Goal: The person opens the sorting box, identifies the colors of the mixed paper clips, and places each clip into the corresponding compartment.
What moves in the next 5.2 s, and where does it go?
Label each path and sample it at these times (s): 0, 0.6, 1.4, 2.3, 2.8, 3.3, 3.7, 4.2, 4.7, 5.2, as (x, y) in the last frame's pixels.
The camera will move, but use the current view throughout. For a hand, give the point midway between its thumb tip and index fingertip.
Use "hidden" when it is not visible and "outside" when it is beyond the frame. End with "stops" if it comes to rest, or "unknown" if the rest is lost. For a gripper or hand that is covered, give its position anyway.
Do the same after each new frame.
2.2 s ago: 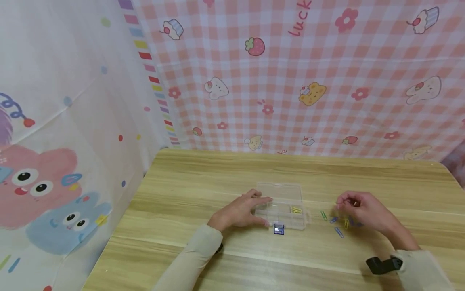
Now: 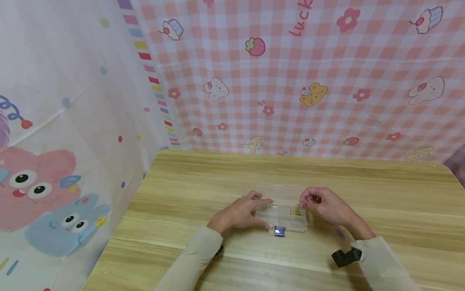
right hand: (298, 202) (304, 203) (339, 208) (341, 215) (341, 219) (341, 218) (340, 218) (340, 217) (340, 216) (342, 213)

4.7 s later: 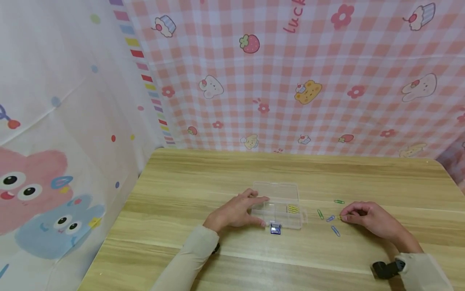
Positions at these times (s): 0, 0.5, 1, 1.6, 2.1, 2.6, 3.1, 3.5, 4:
yellow paper clip: (339, 217) (340, 215) (341, 212) (338, 205) (327, 202) (312, 203) (301, 202) (296, 204) (294, 205)
right hand: (335, 213) (337, 210) (337, 206) (334, 199) (324, 196) (311, 196) (300, 199) (295, 200) (293, 201)

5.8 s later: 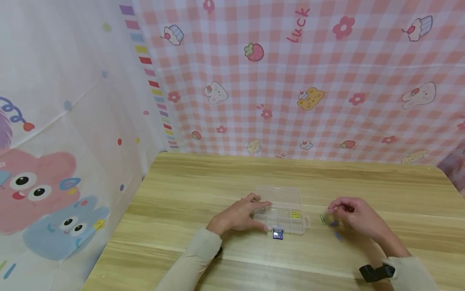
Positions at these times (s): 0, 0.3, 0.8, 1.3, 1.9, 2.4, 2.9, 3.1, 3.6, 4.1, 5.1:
blue paper clip: (358, 229) (358, 229) (358, 229) (358, 229) (360, 229) (360, 229) (360, 229) (360, 230) (358, 228) (354, 228) (335, 219)
right hand: (324, 207) (337, 211) (351, 218) (353, 221) (351, 225) (352, 226) (352, 226) (352, 227) (351, 225) (349, 223) (332, 217)

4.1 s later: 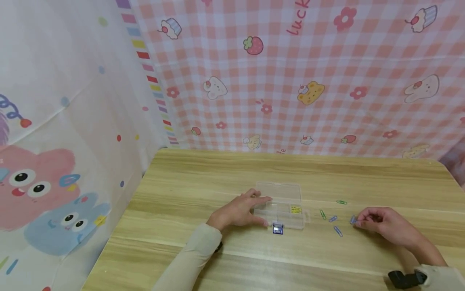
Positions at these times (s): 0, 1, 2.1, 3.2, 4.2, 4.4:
blue paper clip: (355, 223) (335, 214) (305, 212) (298, 216) stops
right hand: (349, 219) (333, 212) (302, 209) (296, 212) (326, 214) (332, 217)

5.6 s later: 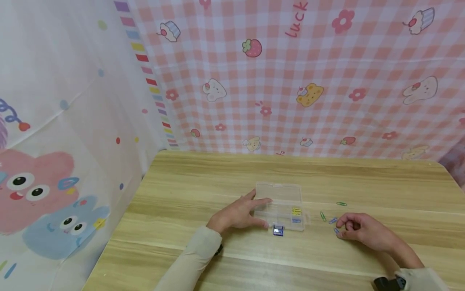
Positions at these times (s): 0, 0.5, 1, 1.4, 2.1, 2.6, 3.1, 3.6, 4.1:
blue paper clip: (338, 233) (337, 232) (338, 233) (341, 230) (346, 219) (344, 215) (335, 212) (327, 212) (319, 211)
right hand: (331, 227) (331, 229) (335, 230) (338, 226) (342, 215) (339, 211) (332, 209) (324, 208) (316, 208)

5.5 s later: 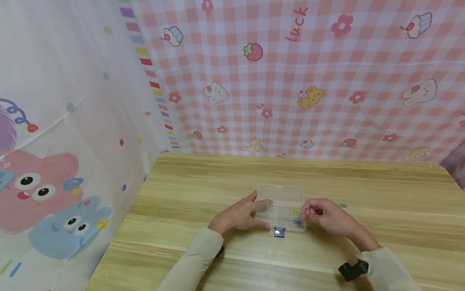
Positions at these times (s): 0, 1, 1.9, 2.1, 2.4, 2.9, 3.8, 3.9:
right hand: (299, 214) (298, 215) (337, 212) (343, 212) (347, 214) (347, 216) stops

